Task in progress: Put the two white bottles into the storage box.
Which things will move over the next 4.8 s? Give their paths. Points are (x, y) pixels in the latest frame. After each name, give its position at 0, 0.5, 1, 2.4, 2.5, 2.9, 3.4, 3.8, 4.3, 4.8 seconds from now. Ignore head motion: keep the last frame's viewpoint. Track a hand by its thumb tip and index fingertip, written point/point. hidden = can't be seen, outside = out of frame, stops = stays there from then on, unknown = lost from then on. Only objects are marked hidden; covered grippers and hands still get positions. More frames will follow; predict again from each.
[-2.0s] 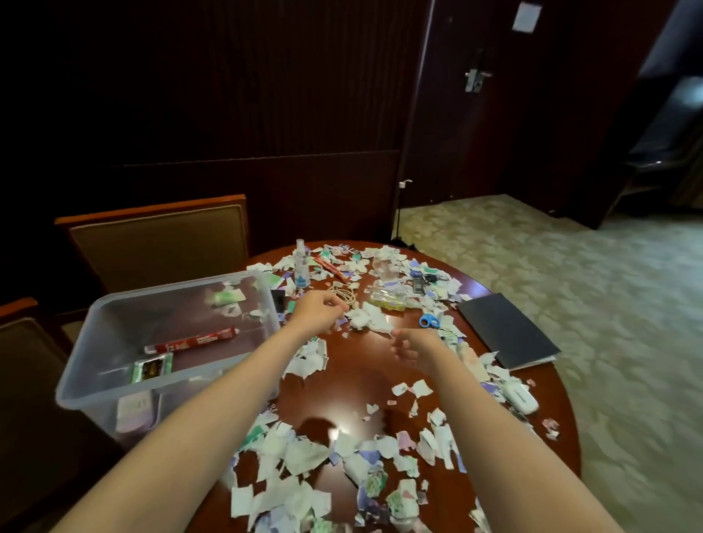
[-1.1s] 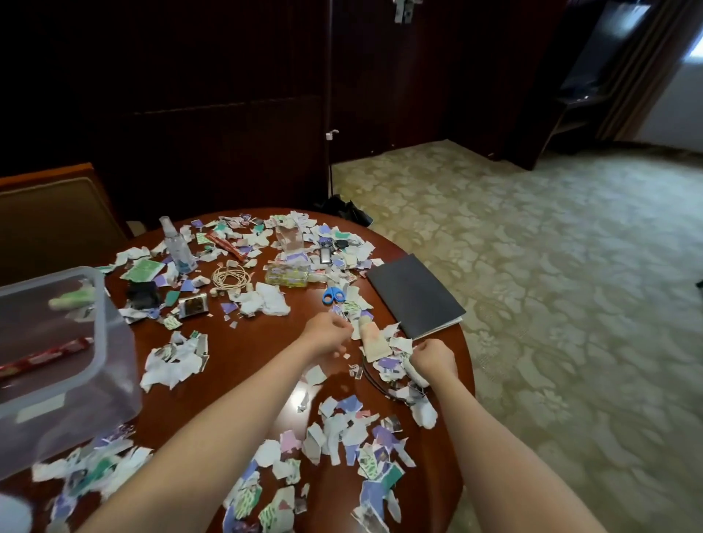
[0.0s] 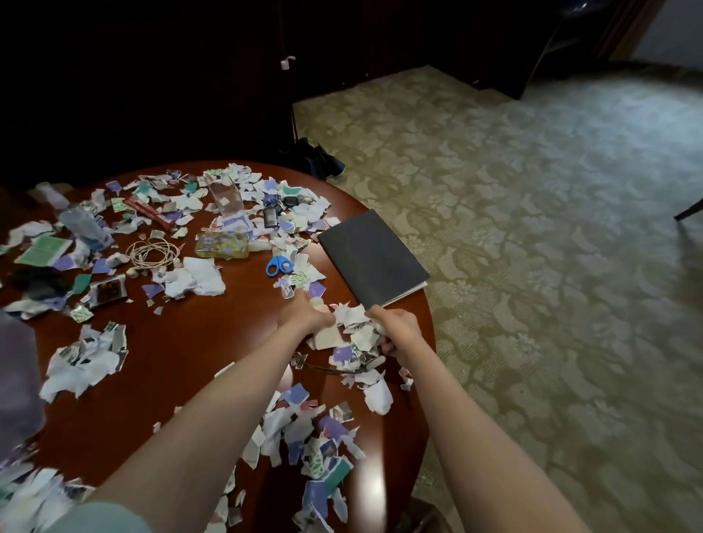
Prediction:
cream-white squeeze tube: (325, 331) (296, 320) (175, 338) outside outside outside outside outside outside outside
small white bottle with strap: (380, 327) (347, 288) (212, 261) outside outside outside outside stops
left hand: (331, 317)/(308, 300) (302, 295)/(292, 294) (174, 325)/(205, 314) outside outside outside outside outside outside outside
right hand: (363, 314)/(373, 320) (333, 273)/(337, 285) (191, 244)/(199, 254) outside outside outside outside outside outside outside

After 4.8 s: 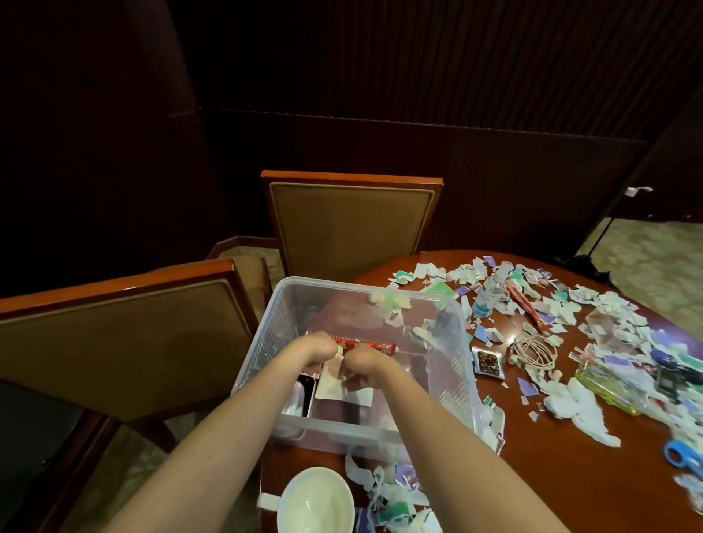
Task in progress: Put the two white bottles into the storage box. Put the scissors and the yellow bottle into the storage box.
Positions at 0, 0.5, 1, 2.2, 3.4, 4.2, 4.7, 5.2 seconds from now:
blue-handled scissors: (684, 456) (684, 456) (684, 456) (684, 456) (679, 437) (640, 401) (586, 386) (445, 353)
yellow bottle: (612, 386) (612, 386) (612, 386) (612, 386) (630, 387) (596, 398) (546, 381) (434, 364)
left hand: (322, 349)/(328, 359) (376, 341)/(378, 347) (432, 352)/(443, 354) (625, 419)/(635, 427) (624, 403)/(616, 361) (624, 372)/(576, 360) (588, 332)/(551, 347) (452, 318)/(444, 334)
right hand: (351, 371)/(343, 374) (387, 360)/(379, 369) (489, 361)/(471, 359) (681, 471)/(664, 473) (679, 443)/(689, 451) (655, 393)/(637, 385) (583, 368)/(594, 381) (452, 351)/(463, 331)

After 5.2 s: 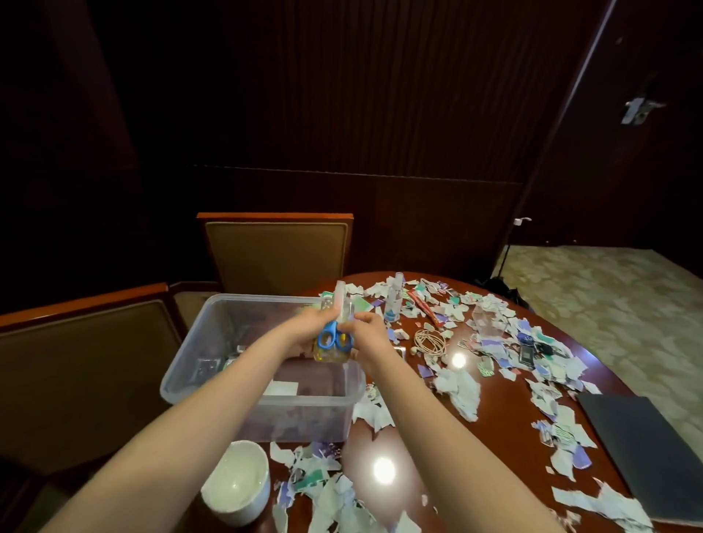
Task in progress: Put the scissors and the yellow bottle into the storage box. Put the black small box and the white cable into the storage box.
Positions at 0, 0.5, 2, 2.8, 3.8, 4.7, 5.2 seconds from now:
blue-handled scissors: (334, 333) (300, 371) (301, 402) (330, 408) stops
yellow bottle: (331, 345) (297, 379) (294, 399) (325, 392) hidden hidden hidden
small black packet with silver edges: (393, 356) (393, 356) (393, 356) (393, 356) (393, 356) (401, 364) (406, 338)
coiled white cable: (429, 342) (429, 342) (429, 342) (429, 342) (429, 342) (428, 341) (437, 327)
left hand: (339, 306)/(339, 323) (301, 345)/(291, 360) (289, 399)/(291, 402) (310, 382)/(314, 386) (407, 334)/(414, 334) (395, 368)/(393, 338) (392, 328)/(395, 325)
right hand: (337, 329)/(348, 316) (300, 364)/(308, 357) (303, 402)/(303, 408) (322, 357)/(329, 352) (452, 353)/(448, 354) (427, 355)/(432, 345) (451, 339)/(451, 326)

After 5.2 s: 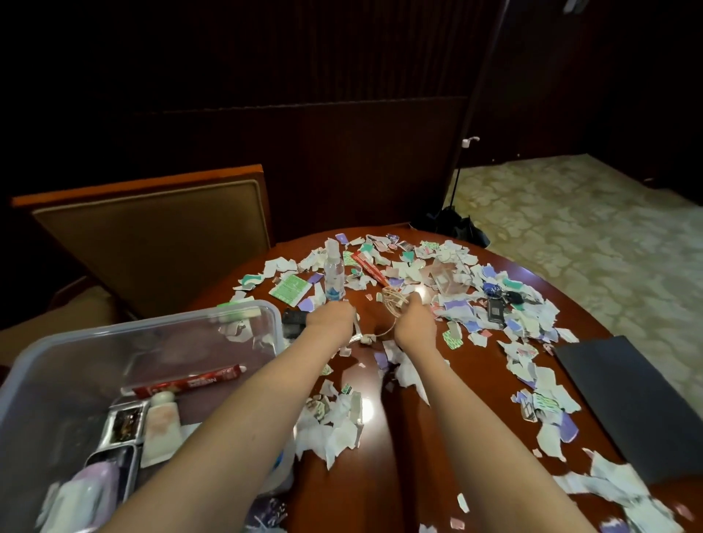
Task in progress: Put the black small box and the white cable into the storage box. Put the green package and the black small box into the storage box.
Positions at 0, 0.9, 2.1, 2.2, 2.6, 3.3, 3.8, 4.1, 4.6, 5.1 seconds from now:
small black packet with silver edges: (354, 330) (132, 349) (107, 431) (107, 431) (107, 431) hidden hidden hidden hidden hidden
coiled white cable: (392, 304) (274, 242) (149, 359) (149, 359) (120, 386) (120, 420) stops
left hand: (333, 320)/(338, 312) (132, 327)/(142, 315) (133, 362)/(145, 371) (119, 339)/(156, 364) (124, 357)/(123, 377) (104, 401)/(109, 402) (96, 370)/(133, 352) (153, 340)/(181, 333) (210, 315)/(241, 314) (230, 284)/(243, 284)
right hand: (411, 319)/(408, 299) (300, 239)/(290, 244) (173, 357)/(157, 361) (167, 362)/(153, 363) (150, 387)/(128, 395) (177, 412)/(161, 414) (196, 379)/(187, 381) (231, 346)/(211, 354) (311, 318)/(294, 322) (310, 319)/(305, 307)

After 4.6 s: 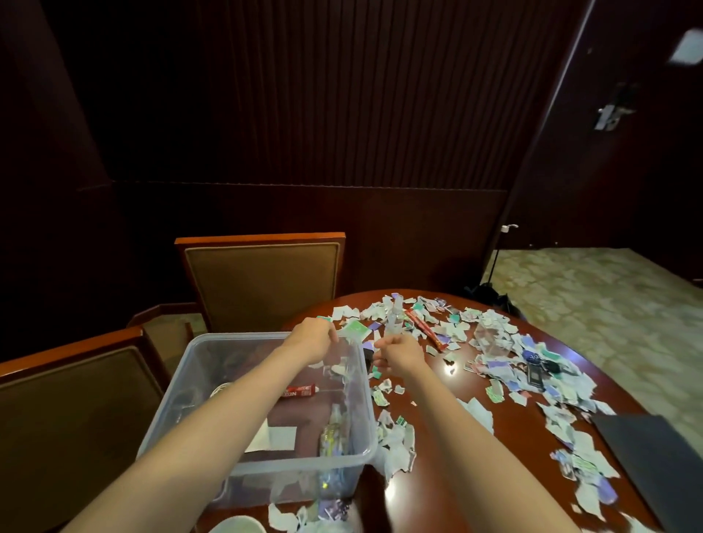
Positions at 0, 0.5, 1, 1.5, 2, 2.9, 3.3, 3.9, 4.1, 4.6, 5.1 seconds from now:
green and white squeeze tube: (311, 343) (311, 343) (317, 339) (316, 342) (323, 295) (291, 387) (293, 393) (285, 423) stops
small black box: (368, 357) (368, 357) (366, 352) (364, 347) (369, 323) (319, 372) (319, 387) (322, 396) (321, 396) (330, 392) (330, 392)
left hand: (317, 335)/(335, 338) (322, 318)/(329, 319) (308, 343)/(320, 331) (305, 348)/(320, 330) (321, 312)/(321, 288) (277, 397)/(291, 376) (284, 413)/(288, 382) (273, 402)/(270, 396) (263, 393)/(265, 384) (272, 385)/(273, 380) (308, 349)/(311, 348)
right hand: (387, 349)/(376, 349) (378, 354)/(375, 345) (354, 362)/(358, 351) (361, 350)/(365, 343) (363, 325)/(371, 316) (324, 376)/(318, 367) (329, 386)/(321, 375) (323, 387)/(320, 375) (324, 386)/(320, 374) (334, 381)/(326, 367) (363, 347)/(351, 338)

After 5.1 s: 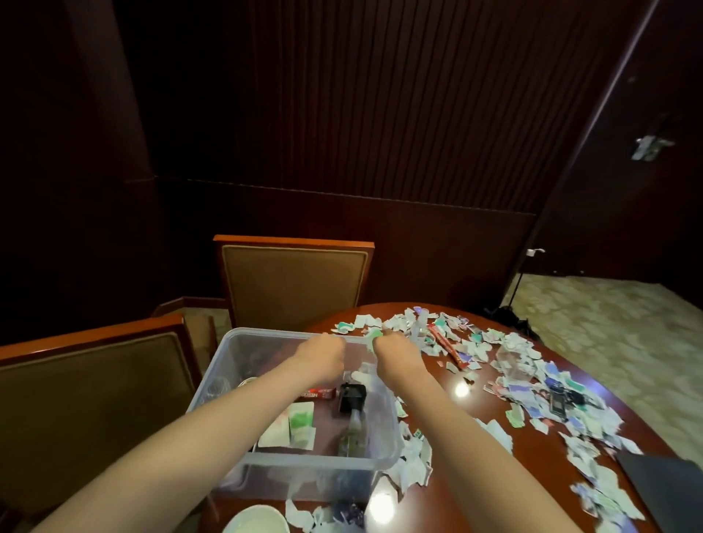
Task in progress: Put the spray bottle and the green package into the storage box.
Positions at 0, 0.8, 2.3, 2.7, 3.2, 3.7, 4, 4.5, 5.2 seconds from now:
flat green sachet: (373, 335) (373, 335) (379, 345) (374, 323) (334, 321) (287, 400) (277, 430) (271, 452) (271, 468)
clear spray bottle: (417, 329) (417, 329) (429, 333) (433, 318) (406, 302) (338, 379) (331, 384) stops
left hand: (337, 352)/(339, 351) (396, 319)/(396, 323) (388, 340)/(373, 326) (382, 318)/(366, 311) (340, 315)/(335, 314) (291, 381)/(288, 387) (271, 416)/(272, 408) (264, 438)/(259, 433) (258, 443)/(263, 429)
right hand: (392, 355)/(379, 346) (466, 373)/(456, 371) (415, 336)/(425, 336) (418, 322)/(429, 325) (389, 307)/(401, 303) (329, 383)/(336, 360) (328, 389)/(335, 379) (321, 385)/(327, 369) (332, 393)/(336, 366)

